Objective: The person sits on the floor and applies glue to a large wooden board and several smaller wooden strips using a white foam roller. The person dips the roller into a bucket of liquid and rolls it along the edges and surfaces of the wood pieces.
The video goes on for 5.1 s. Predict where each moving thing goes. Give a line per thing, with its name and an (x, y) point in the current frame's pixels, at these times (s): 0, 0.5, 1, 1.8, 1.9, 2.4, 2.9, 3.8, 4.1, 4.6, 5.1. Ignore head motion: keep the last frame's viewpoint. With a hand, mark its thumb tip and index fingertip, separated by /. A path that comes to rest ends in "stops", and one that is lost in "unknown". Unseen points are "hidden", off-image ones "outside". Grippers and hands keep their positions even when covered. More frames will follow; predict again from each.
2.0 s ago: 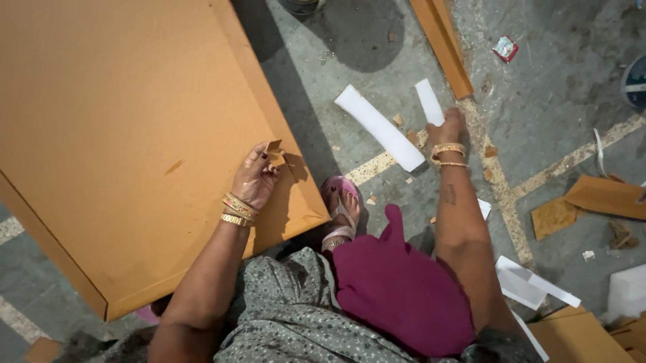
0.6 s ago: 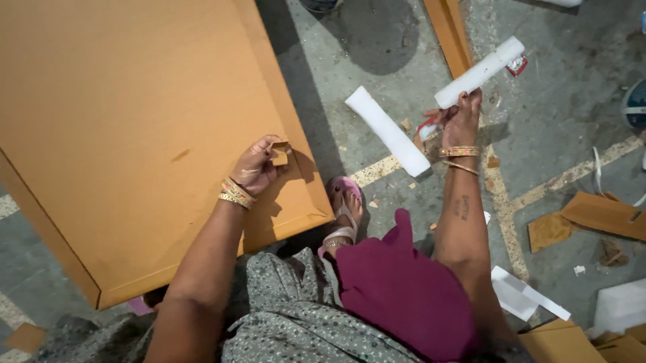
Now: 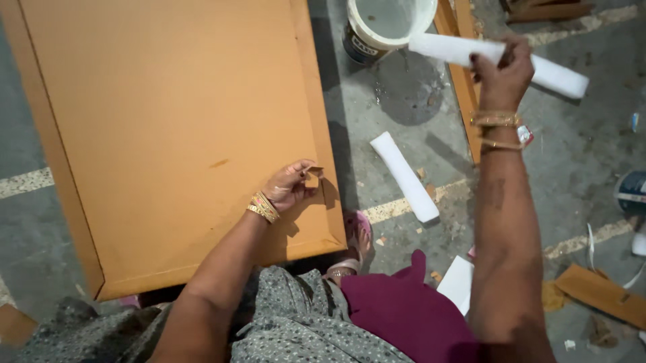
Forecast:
short white foam roll: (462, 51) (390, 11) (436, 20) (439, 53) (435, 62) (420, 111) (417, 126) (436, 91) (427, 92) (447, 93) (410, 106)
small folded brown cardboard piece: (313, 176) (312, 178) (311, 169) (373, 51) (374, 54) (374, 88) (376, 101) (377, 102) (374, 103) (369, 104) (369, 108)
left hand: (307, 172)/(314, 166) (304, 172)/(316, 169) (300, 162)/(308, 159) (361, 52)/(367, 52) (362, 55)/(368, 56) (361, 80)/(366, 84) (364, 94)/(368, 98) (363, 103)/(370, 99) (366, 105)/(377, 99) (355, 107)/(362, 103) (357, 106)/(363, 103)
right hand: (477, 56)/(497, 43) (403, 5)/outside (474, 24)/(473, 19) (482, 36)/(492, 18) (472, 47)/(489, 25) (404, 109)/(452, 81) (397, 104)/(409, 101) (419, 96)/(441, 72) (415, 101)/(432, 77) (436, 100)/(452, 76) (406, 117)/(413, 95)

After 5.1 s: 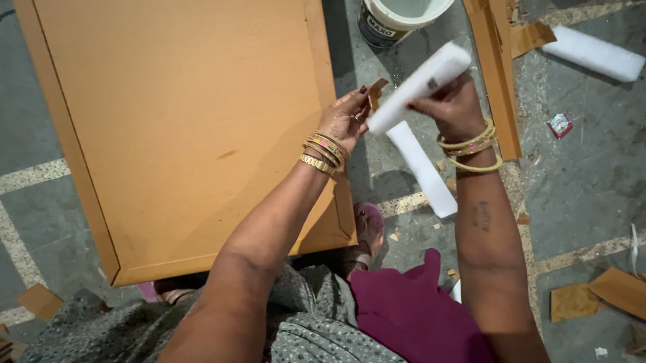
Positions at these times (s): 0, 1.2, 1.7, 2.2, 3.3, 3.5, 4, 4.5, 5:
short white foam roll: (419, 88) (454, 101) (228, 156) stops
small folded brown cardboard piece: (376, 94) (353, 119) (334, 113) (288, 121) (247, 134) (247, 144) (254, 165) (254, 168) (266, 171)
left hand: (362, 91)/(369, 88) (342, 116)/(348, 117) (320, 115)/(325, 112) (283, 122)/(287, 119) (241, 134)/(246, 134) (244, 146)/(249, 147) (253, 159)/(258, 157) (252, 160)/(257, 160) (256, 172)/(260, 171)
right hand: (413, 103)/(422, 81) (453, 107)/(454, 105) (426, 83)/(432, 74) (289, 146)/(277, 110) (247, 130)/(249, 130) (247, 141)/(249, 140) (249, 168)/(251, 160) (252, 170)/(242, 162) (278, 141)/(270, 122)

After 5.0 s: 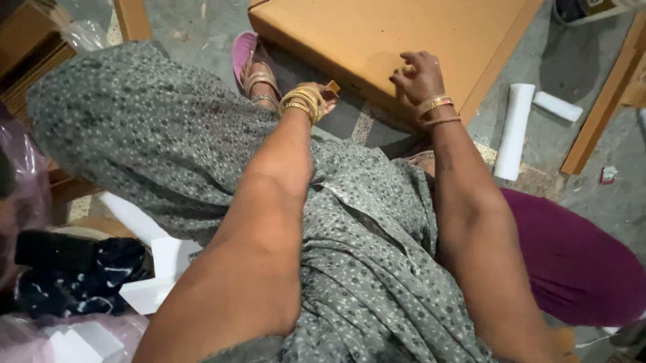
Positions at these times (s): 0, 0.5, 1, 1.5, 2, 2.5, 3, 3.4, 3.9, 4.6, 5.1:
small folded brown cardboard piece: (331, 90) (350, 97) (349, 94) (349, 94) (350, 91) (355, 90) (361, 91) (364, 86) (364, 86) (348, 91) (352, 91)
left hand: (323, 83)/(325, 85) (354, 109)/(344, 100) (354, 93)/(352, 94) (336, 90)/(347, 90) (340, 85)/(347, 86) (347, 86)/(354, 89) (358, 85)/(359, 88) (359, 84)/(363, 84) (357, 76)/(361, 80) (341, 83)/(342, 85) (346, 82)/(346, 82)
right hand: (392, 80)/(402, 56) (392, 98)/(398, 63) (391, 99)/(398, 63) (390, 100)/(397, 63) (392, 96)/(399, 60) (380, 84)/(382, 80) (368, 87)/(371, 91) (369, 87)/(373, 83) (368, 91)/(369, 78) (389, 89)/(399, 58) (389, 90)/(399, 59)

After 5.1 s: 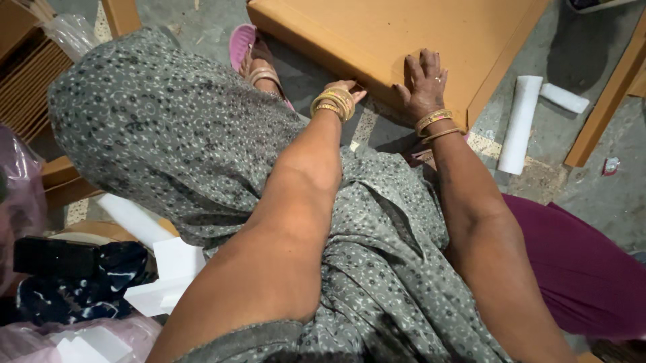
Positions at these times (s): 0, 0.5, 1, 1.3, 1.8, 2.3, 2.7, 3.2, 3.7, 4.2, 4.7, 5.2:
left hand: (352, 79)/(352, 79) (355, 82)/(356, 83) (358, 84)/(359, 84) (355, 73)/(358, 78) (364, 58)/(366, 76) (360, 59)/(355, 74) (362, 64)/(358, 75) (362, 63)/(363, 74) (365, 62)/(366, 67) (356, 55)/(360, 71) (353, 54)/(365, 63) (353, 56)/(360, 67)
right hand: (398, 89)/(409, 58) (382, 89)/(399, 55) (369, 89)/(386, 56) (372, 89)/(386, 57) (370, 86)/(386, 55) (365, 85)/(384, 54) (363, 88)/(380, 43) (361, 87)/(382, 41) (363, 83)/(381, 42) (368, 87)/(384, 45) stops

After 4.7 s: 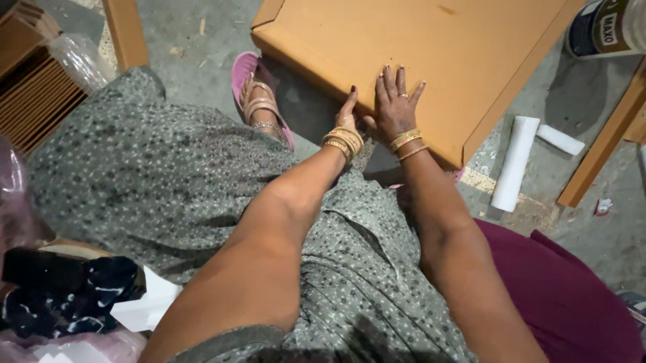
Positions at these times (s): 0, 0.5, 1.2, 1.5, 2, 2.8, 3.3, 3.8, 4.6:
left hand: (353, 87)/(365, 94) (353, 89)/(360, 99) (358, 85)/(364, 100) (343, 90)/(348, 115) (345, 89)/(352, 109) (348, 91)/(369, 109) (355, 85)/(361, 105) (360, 87)/(362, 111) (362, 92)/(373, 122)
right hand: (364, 120)/(381, 76) (365, 120)/(381, 78) (369, 118)/(387, 87) (347, 126)/(370, 87) (354, 119)/(373, 86) (352, 120)/(371, 82) (382, 104)/(389, 84) (376, 120)/(395, 79) (375, 119)/(395, 83)

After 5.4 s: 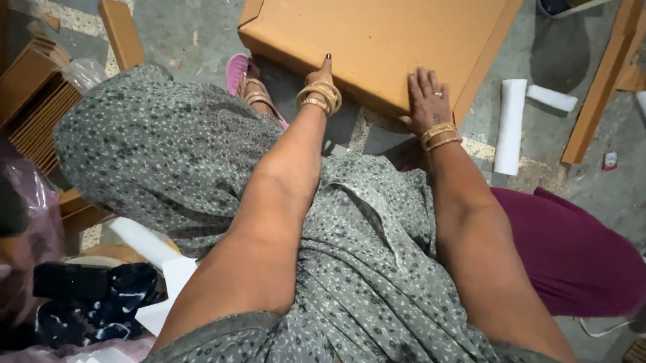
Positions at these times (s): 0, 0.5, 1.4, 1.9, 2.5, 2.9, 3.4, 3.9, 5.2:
left hand: (330, 54)/(326, 79) (329, 60)/(324, 83) (332, 66)/(334, 88) (330, 66)/(340, 88) (334, 70)/(336, 90) (291, 53)/(293, 76) (271, 51)/(252, 59) (270, 35)/(240, 47) (281, 43)/(272, 57)
right hand: (400, 120)/(411, 74) (399, 131)/(412, 82) (347, 101)/(365, 58) (346, 99)/(363, 55) (357, 94)/(365, 73) (440, 129)/(435, 137) (424, 128)/(436, 143) (444, 129)/(441, 127) (413, 104)/(411, 112)

